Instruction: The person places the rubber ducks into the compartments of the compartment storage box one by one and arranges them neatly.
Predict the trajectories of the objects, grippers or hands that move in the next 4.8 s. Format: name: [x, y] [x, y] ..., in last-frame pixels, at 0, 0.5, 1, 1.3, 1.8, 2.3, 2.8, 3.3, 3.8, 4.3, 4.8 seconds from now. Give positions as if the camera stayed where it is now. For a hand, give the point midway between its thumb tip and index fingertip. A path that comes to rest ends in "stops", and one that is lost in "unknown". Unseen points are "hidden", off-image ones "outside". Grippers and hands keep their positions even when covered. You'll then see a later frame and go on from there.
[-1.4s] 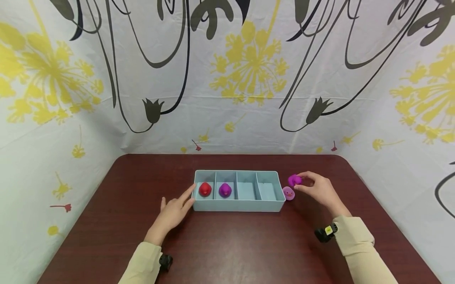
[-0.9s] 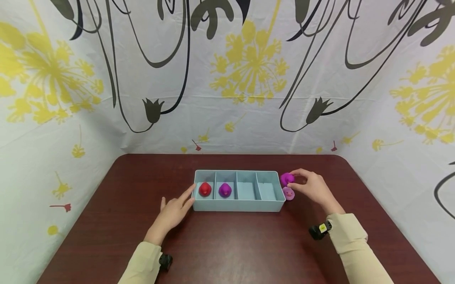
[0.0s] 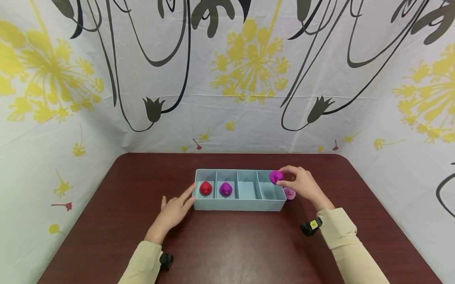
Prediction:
purple rubber duck: [276, 177] [263, 178] [252, 182] [248, 184] [246, 188] stops
right hand: [281, 178] [268, 180] [255, 184] [252, 186] [250, 190] [250, 192] [250, 187] [255, 183] [262, 179] [275, 177] [287, 183]

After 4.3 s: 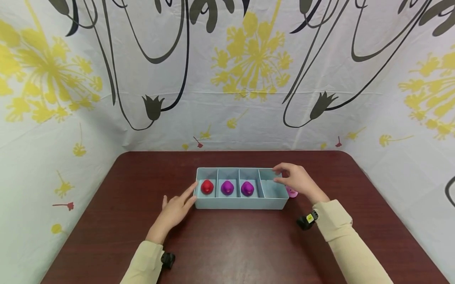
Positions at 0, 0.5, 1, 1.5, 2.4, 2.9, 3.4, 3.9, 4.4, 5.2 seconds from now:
pink rubber duck: [291, 192] [291, 192] [292, 190] [292, 191] [292, 189] [294, 184] [294, 180] [290, 178] [280, 179] [270, 186]
right hand: [277, 176] [289, 182] [295, 187] [296, 190] [294, 188] [299, 184] [299, 180] [294, 177] [284, 179] [274, 187]

